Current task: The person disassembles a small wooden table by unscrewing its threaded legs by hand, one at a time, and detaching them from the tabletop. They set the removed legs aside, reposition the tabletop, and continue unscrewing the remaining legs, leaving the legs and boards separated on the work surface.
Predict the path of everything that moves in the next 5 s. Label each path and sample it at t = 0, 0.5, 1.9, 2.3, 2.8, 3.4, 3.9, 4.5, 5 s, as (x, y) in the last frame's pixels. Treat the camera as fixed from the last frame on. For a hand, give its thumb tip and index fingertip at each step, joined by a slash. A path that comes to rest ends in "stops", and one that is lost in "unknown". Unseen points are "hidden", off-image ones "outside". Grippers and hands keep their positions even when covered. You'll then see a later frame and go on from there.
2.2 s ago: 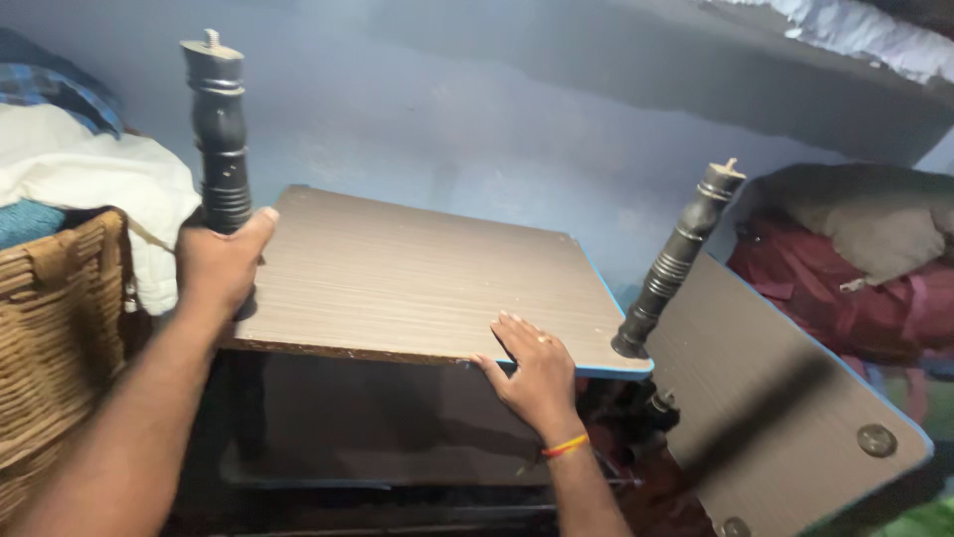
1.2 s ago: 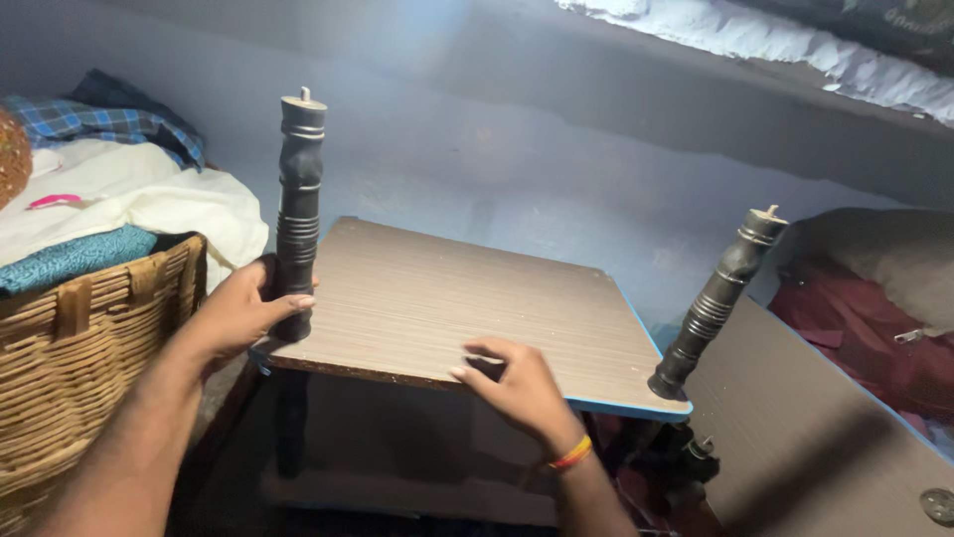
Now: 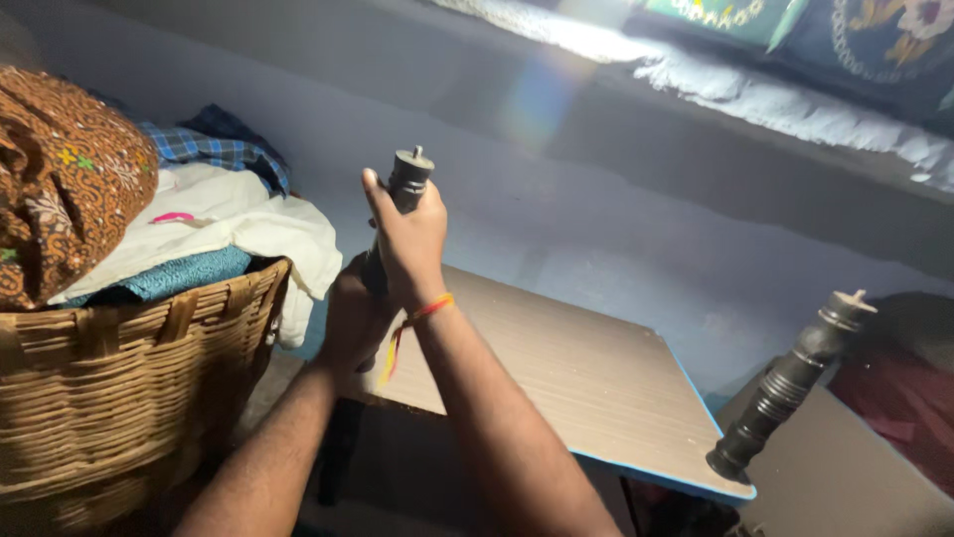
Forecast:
black leg upper half with bolt: (402, 201) (407, 204) (400, 198) (399, 195) (404, 192) (411, 193) (457, 158) (483, 319) (476, 336)
left hand: (412, 279)/(398, 263) (409, 290)/(390, 281) (410, 287)/(396, 282) (409, 283)/(392, 276) (407, 284)/(391, 274) (407, 287)/(393, 277) (409, 286)/(396, 280) (387, 256)/(394, 240) (391, 242)/(400, 244)
right hand: (368, 175)/(385, 187) (382, 229)/(387, 184) (380, 234)/(376, 203) (376, 229)/(392, 190) (376, 221)/(392, 185) (381, 226)/(398, 190) (437, 181)/(439, 151) (472, 317)/(476, 314) (472, 333)/(471, 332)

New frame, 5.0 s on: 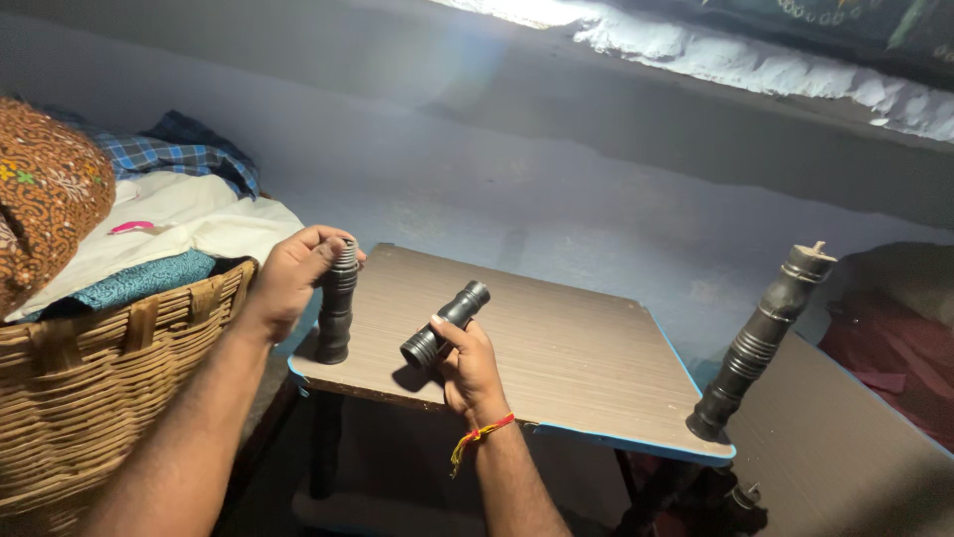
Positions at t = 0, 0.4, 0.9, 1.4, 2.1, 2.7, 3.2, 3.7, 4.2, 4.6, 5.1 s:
black leg upper half with bolt: (446, 324) (447, 324) (445, 325) (444, 327) (362, 317) (368, 319) (368, 315) (369, 318) (444, 352) (469, 350) (469, 354)
left hand: (340, 239)/(354, 239) (344, 233)/(367, 240) (364, 238)/(366, 227) (386, 231)/(367, 247) (355, 261)/(344, 252) (364, 245)/(373, 246) (379, 241)/(369, 263) (379, 252)/(363, 273) (360, 317)/(375, 288) (368, 297)/(356, 304) (357, 325)/(316, 302)
right hand: (440, 321)/(441, 320) (440, 320)/(444, 320) (436, 322)/(443, 321) (432, 326)/(441, 325) (329, 319)/(341, 302) (334, 314)/(344, 296) (329, 313)/(342, 298) (329, 314)/(346, 298) (422, 330)/(429, 331) (464, 332)/(466, 334) (465, 331)/(468, 336)

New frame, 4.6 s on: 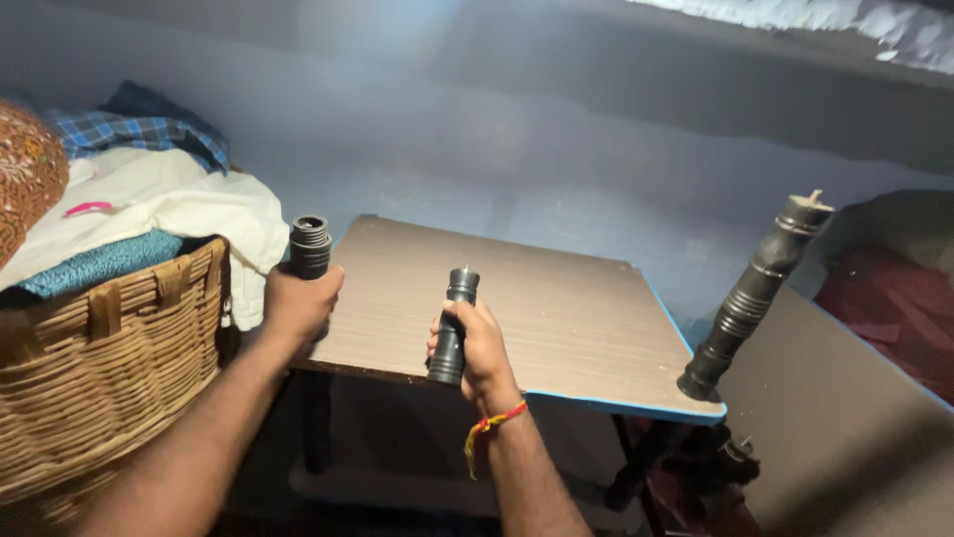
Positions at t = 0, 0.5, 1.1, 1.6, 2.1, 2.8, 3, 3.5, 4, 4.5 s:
left hand: (347, 274)/(336, 282) (337, 304)/(294, 282) (337, 312)/(306, 276) (331, 319)/(297, 285) (338, 315)/(322, 285) (330, 288)/(315, 259) (338, 298)/(317, 270) (343, 295)/(308, 269) (335, 293)/(310, 267) (340, 295)/(325, 263)

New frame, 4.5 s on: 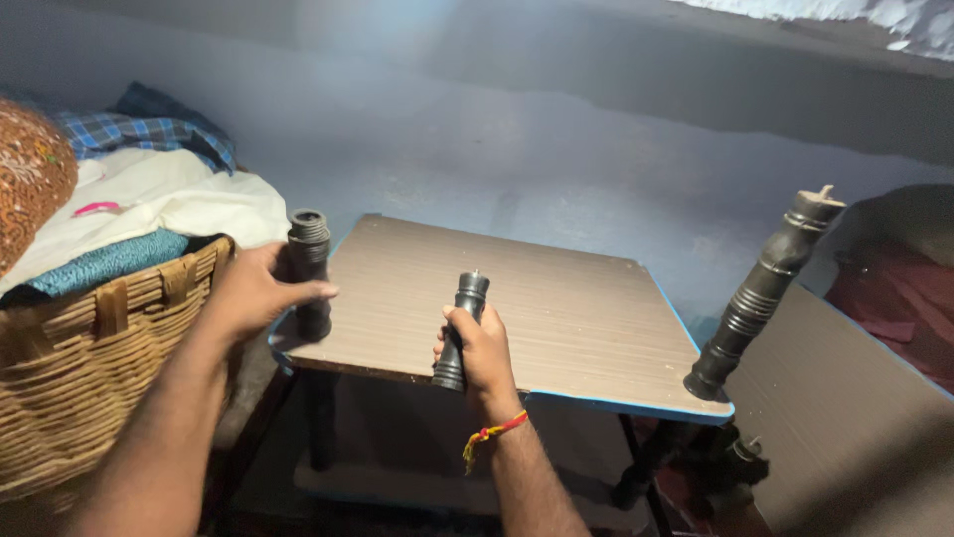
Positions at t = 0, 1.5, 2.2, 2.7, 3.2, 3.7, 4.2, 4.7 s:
black leg upper half with bolt: (461, 331) (462, 329) (462, 328) (463, 327) (463, 327) (463, 330) (449, 310) (454, 301)
black leg lower half with threaded socket: (310, 276) (317, 272) (312, 272) (320, 271) (327, 268) (273, 225) (401, 298) (417, 289)
left hand: (345, 290)/(330, 258) (348, 305)/(333, 260) (346, 304)/(315, 258) (355, 313)/(324, 264) (352, 312)/(341, 252) (325, 240)/(306, 236) (414, 272)/(422, 299) (430, 270)/(445, 277)
right hand: (450, 308)/(457, 309) (447, 306)/(458, 309) (450, 308)/(460, 310) (451, 307)/(460, 309) (450, 307)/(459, 309) (451, 309)/(460, 310) (462, 291)/(449, 297) (444, 315)/(454, 267)

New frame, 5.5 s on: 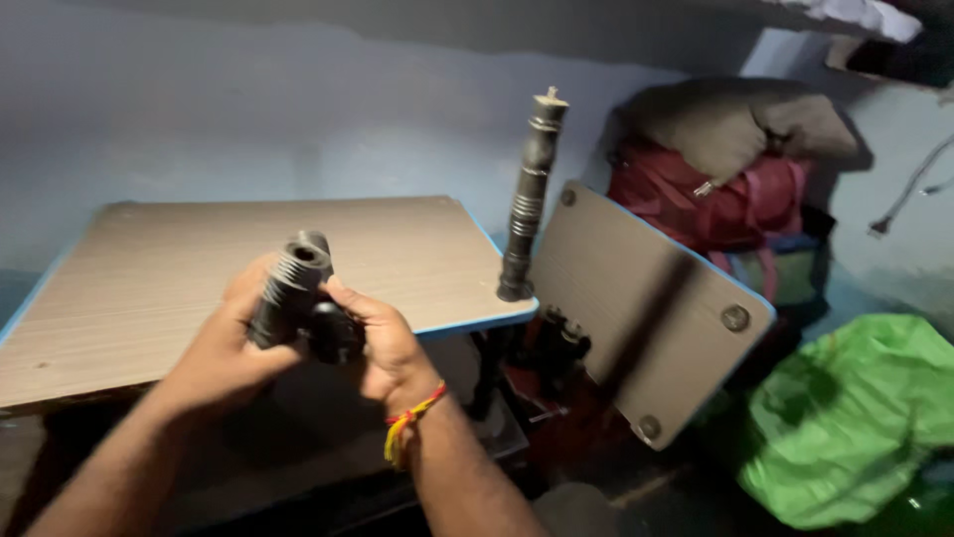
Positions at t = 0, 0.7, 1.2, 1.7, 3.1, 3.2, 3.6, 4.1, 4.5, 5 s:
black leg upper half with bolt: (331, 321) (588, 343) (568, 341) (571, 344) (582, 336) (583, 337) (565, 334) stops
black leg lower half with threaded socket: (288, 298) (537, 351) (549, 339) (552, 337) hidden hidden hidden hidden hidden hidden
left hand: (298, 347)/(306, 276) (402, 324)/(392, 289) (385, 316)/(353, 282) (388, 323)/(349, 290) (391, 322)/(350, 292) (392, 318)/(350, 290) (389, 316)/(353, 292) (388, 314)/(351, 291) (516, 279)/(487, 222) (532, 240)/(518, 223)
right hand: (344, 284)/(315, 286) (517, 393)/(540, 329) (543, 357)/(553, 356) (525, 368)/(553, 371) (549, 352)/(570, 345) (549, 355)/(570, 347) (566, 287)/(573, 290) (508, 129)/(541, 135) (501, 139)/(515, 144) (507, 153)/(520, 124)

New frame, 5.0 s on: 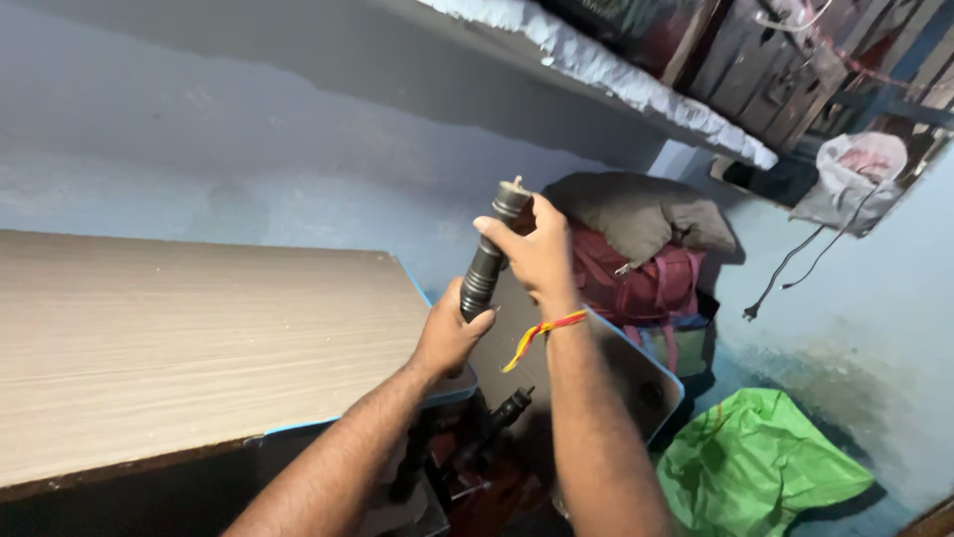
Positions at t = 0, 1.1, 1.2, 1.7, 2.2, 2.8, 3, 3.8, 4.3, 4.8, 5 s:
black leg upper half with bolt: (498, 234) (495, 233) (495, 229) (492, 231) (499, 233) (494, 232) (496, 228) (498, 225) (542, 312) (485, 362) (484, 359)
left hand: (490, 314)/(476, 294) (492, 317)/(480, 295) (493, 318)/(480, 298) (492, 318)/(479, 298) (493, 320)/(481, 299) (489, 303)/(469, 274) (487, 298)/(478, 276) (486, 299)/(484, 286) (491, 286)/(474, 271) (487, 287)/(481, 278) (483, 288)/(486, 281)
right hand: (479, 226)/(494, 198) (486, 250)/(494, 207) (481, 250)/(495, 211) (481, 260)/(490, 231) (475, 247)/(486, 211) (483, 244)/(480, 217) (476, 246)/(479, 218) (495, 237)/(500, 192) (553, 307)/(551, 298) (503, 356)/(499, 349) (502, 352)/(496, 346)

